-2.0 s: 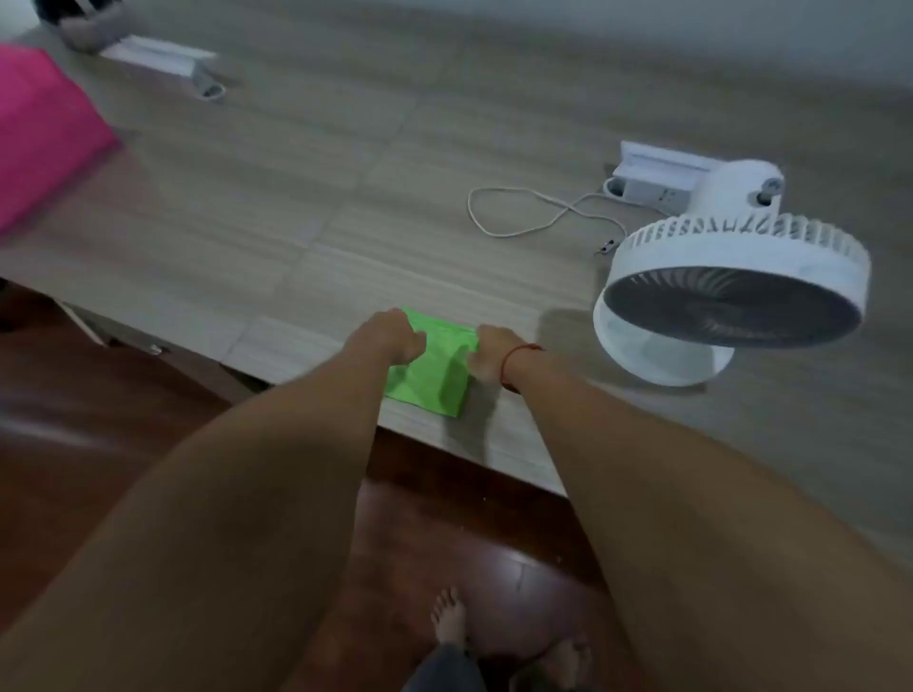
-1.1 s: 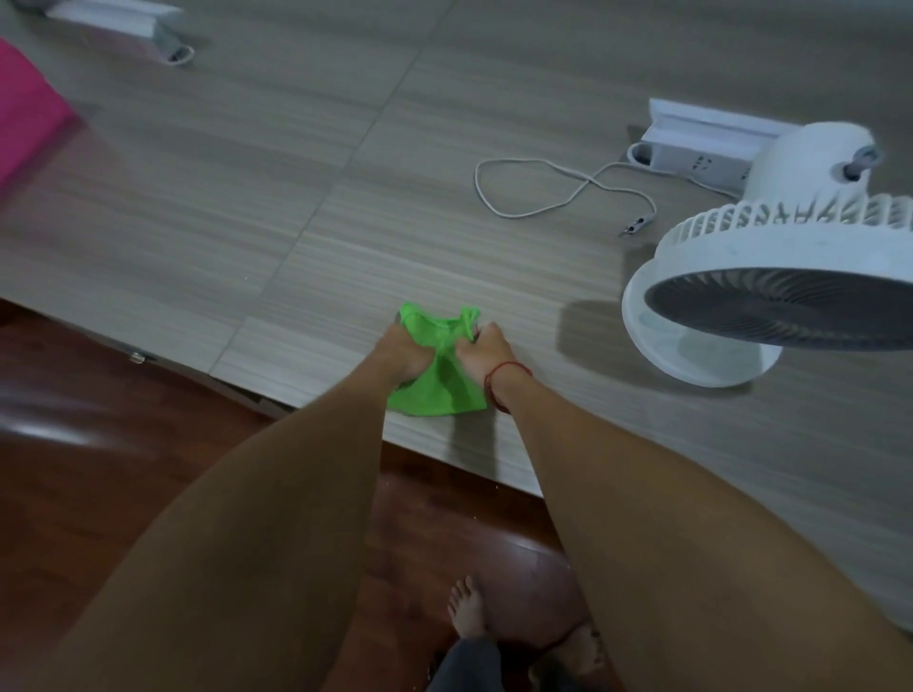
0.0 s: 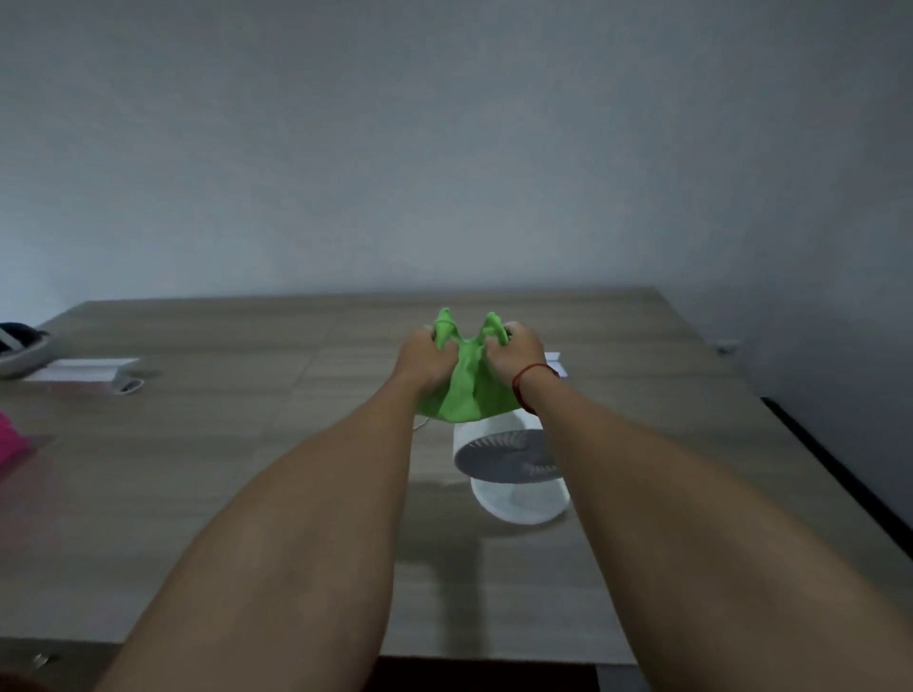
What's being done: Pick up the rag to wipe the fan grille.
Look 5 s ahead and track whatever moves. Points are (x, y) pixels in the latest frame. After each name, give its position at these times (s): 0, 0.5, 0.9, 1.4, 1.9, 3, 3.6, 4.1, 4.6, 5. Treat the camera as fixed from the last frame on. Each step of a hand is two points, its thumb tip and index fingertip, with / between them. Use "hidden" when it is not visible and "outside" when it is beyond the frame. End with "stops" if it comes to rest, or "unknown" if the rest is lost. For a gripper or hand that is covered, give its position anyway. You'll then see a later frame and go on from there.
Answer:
green rag: (468, 377) (552, 406) (534, 417) (547, 420) (562, 421) (560, 411) (558, 413) (569, 425) (563, 405) (575, 434)
white desk fan: (514, 452) (514, 452) (514, 452) (518, 444) (519, 442) (519, 437) (523, 432) (525, 430) stops
left hand: (451, 342)/(448, 349) (528, 379)/(527, 383) (481, 400)/(483, 377) (511, 459)/(479, 392) (496, 444)/(483, 406) (500, 446)/(484, 407) (529, 424)/(516, 388) (526, 432)/(508, 406) (532, 428)/(513, 397) (532, 432)/(513, 398)
right hand: (489, 331)/(487, 346) (583, 365)/(576, 371) (558, 404)/(584, 374) (502, 411)/(535, 371) (553, 403)/(564, 384) (566, 393)/(574, 393) (549, 390)/(548, 373) (589, 401)/(568, 414) (573, 386)/(564, 386) (582, 397)/(559, 419)

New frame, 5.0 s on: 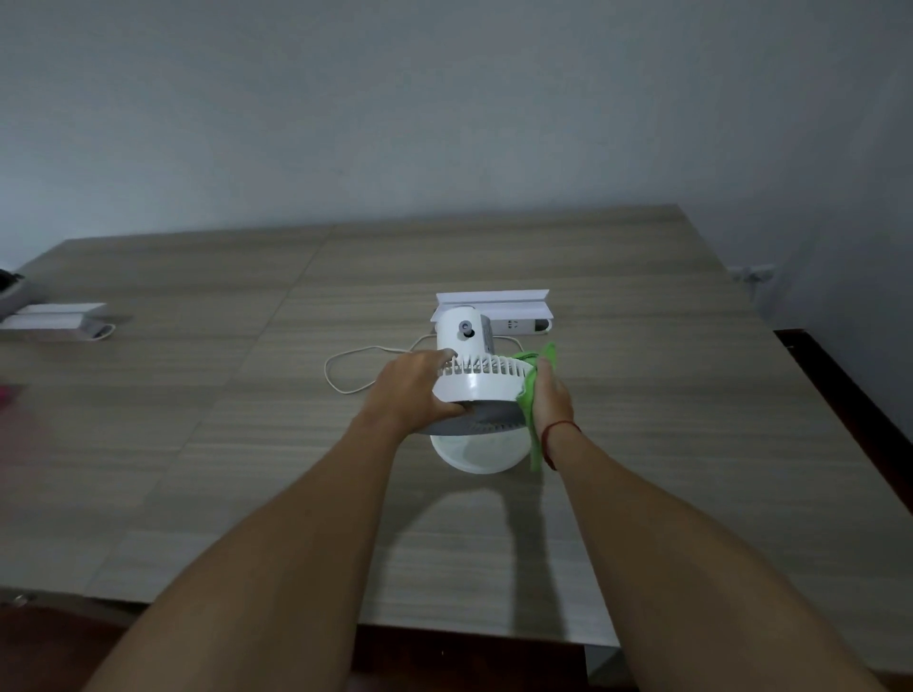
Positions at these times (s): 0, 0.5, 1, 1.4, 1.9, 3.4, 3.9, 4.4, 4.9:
green rag: (532, 398) (519, 373) (492, 370) (508, 374) (514, 380) (462, 337) (463, 375) (447, 382) (439, 376)
left hand: (470, 402)/(454, 360) (465, 394)/(449, 360) (463, 394)/(459, 371) (491, 348)/(461, 363) (476, 337)/(463, 355) (440, 290)/(437, 312) (429, 340)/(401, 314) (455, 346)/(432, 333) (434, 336)/(435, 342)
right hand: (539, 356)/(517, 378) (533, 340)/(514, 353) (493, 330)/(485, 327) (529, 355)/(533, 348) (548, 376)/(544, 382) (491, 310)/(485, 314) (520, 330)/(519, 335) (508, 329)/(494, 350) (496, 333)/(488, 360)

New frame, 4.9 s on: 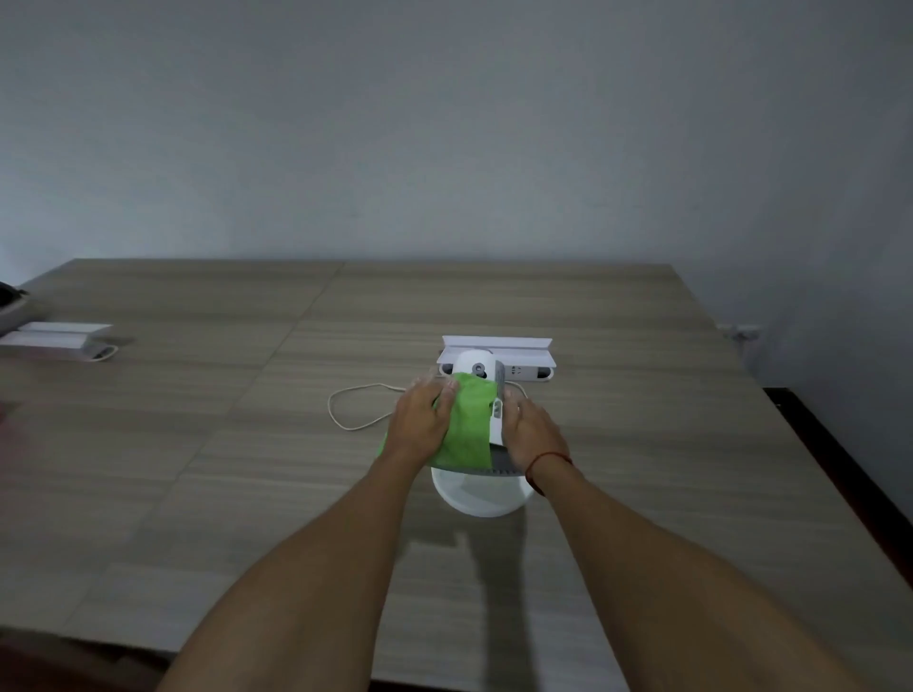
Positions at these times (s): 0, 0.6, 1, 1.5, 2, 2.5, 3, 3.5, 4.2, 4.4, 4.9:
green rag: (452, 424) (450, 419) (444, 417) (432, 426) (439, 412) (428, 423) (441, 409) (435, 407) (432, 436) (431, 429) (430, 410)
white desk fan: (484, 439) (487, 435) (490, 435) (486, 429) (484, 426) stops
left hand: (451, 385)/(450, 390) (469, 396)/(438, 378) (454, 387)/(416, 386) (419, 400)/(439, 408) (438, 387)/(421, 382) (418, 393)/(440, 406) (452, 392)/(439, 379) (454, 387)/(435, 376) (432, 399)/(452, 423) (428, 394)/(447, 415) (420, 374)/(434, 391)
right hand: (511, 386)/(499, 410) (517, 389)/(518, 413) (523, 385)/(522, 408) (531, 383)/(527, 406) (500, 361)/(503, 399) (482, 378)/(516, 382) (485, 386)/(531, 366) (488, 377)/(535, 368) (500, 382)/(517, 393) (502, 380)/(524, 389) (487, 374)/(512, 390)

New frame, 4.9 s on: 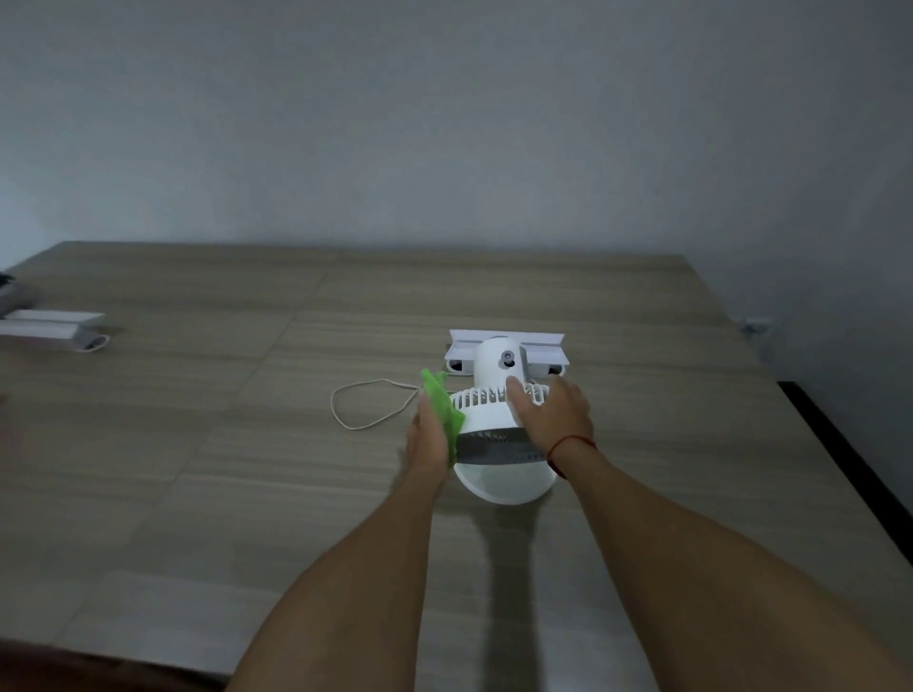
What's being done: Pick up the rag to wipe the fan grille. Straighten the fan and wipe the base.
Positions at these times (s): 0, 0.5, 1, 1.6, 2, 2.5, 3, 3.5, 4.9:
green rag: (445, 414) (455, 419) (454, 428) (452, 394) (480, 388) (488, 429) (492, 440) (498, 516) (508, 563)
left hand: (436, 376)/(448, 391) (441, 404)/(445, 405) (428, 410)/(440, 427) (423, 383)/(426, 398) (455, 371)/(455, 374) (474, 427)/(478, 442) (465, 415)/(457, 417) (471, 505)/(467, 485) (486, 581)/(464, 555)
right hand: (509, 377)/(532, 392) (443, 369)/(471, 401) (439, 387)/(456, 403) (467, 354)/(454, 354) (512, 365)/(497, 371) (501, 409)/(537, 390) (524, 441)/(513, 418) (531, 510)/(516, 499) (544, 590)/(543, 571)

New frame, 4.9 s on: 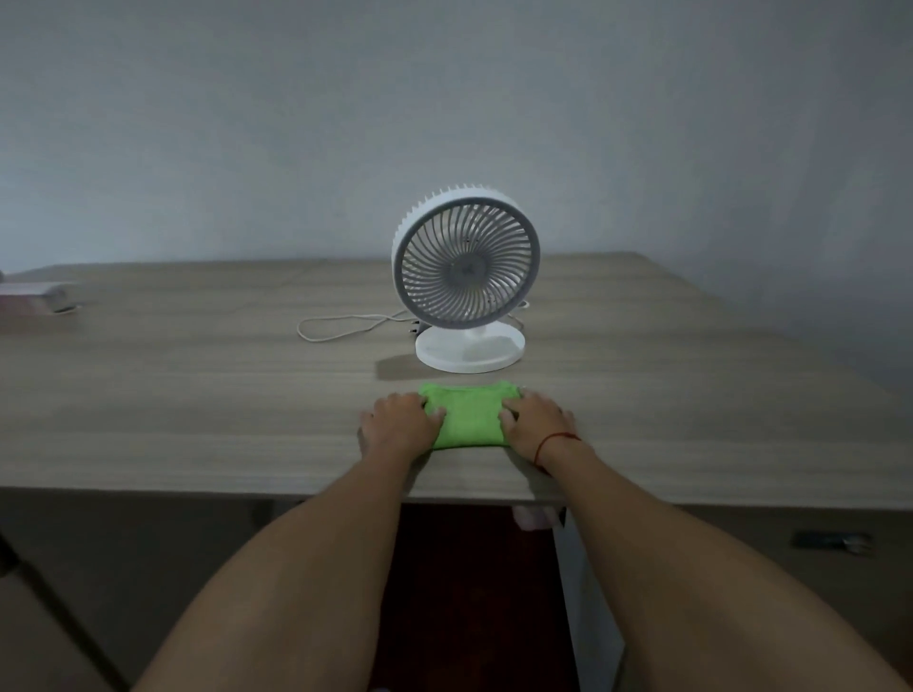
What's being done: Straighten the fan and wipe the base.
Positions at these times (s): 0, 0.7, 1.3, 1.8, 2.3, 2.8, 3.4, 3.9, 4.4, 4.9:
green rag: (469, 415) (468, 426) (468, 426) (468, 426) (471, 420) (479, 397) (484, 399) (503, 393) (509, 387) (494, 394)
left hand: (443, 407)/(421, 400) (415, 336)/(409, 346) (414, 355)/(416, 368) (414, 364)/(402, 374) (453, 412)/(435, 417) (453, 377)/(431, 360) (419, 376)/(405, 386) (422, 380)/(401, 377) stops
right hand: (504, 411)/(505, 410) (522, 333)/(525, 338) (514, 351)/(520, 355) (534, 364)/(529, 377) (487, 418)/(496, 407) (513, 378)/(500, 358) (455, 390)/(464, 370) (472, 377)/(485, 368) (497, 366)/(503, 374) (478, 373)/(483, 377)

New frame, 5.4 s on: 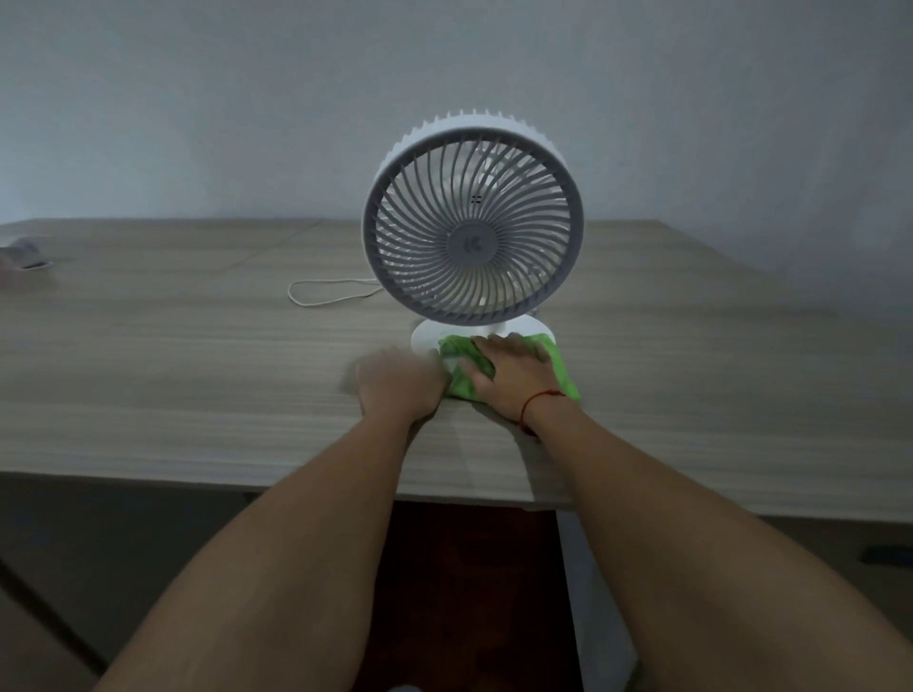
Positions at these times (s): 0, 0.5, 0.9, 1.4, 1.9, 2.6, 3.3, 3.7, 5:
green rag: (502, 368) (522, 355) (509, 372) (516, 358) (506, 373) (491, 377) (475, 376) (447, 370) (439, 377)
left hand: (433, 352)/(401, 350) (435, 353)/(402, 351) (438, 355)/(405, 351) (437, 353)/(403, 349) (472, 354)/(452, 386) (475, 343)/(430, 345) (439, 341)/(427, 323) (487, 359)/(462, 335) (476, 374)/(474, 345)
right hand: (465, 360)/(476, 342) (510, 337)/(511, 349) (478, 355)/(477, 340) (497, 339)/(498, 338) (544, 348)/(566, 356) (512, 353)/(521, 350) (523, 341)/(520, 332) (521, 346)/(523, 335) (508, 355)/(510, 337)

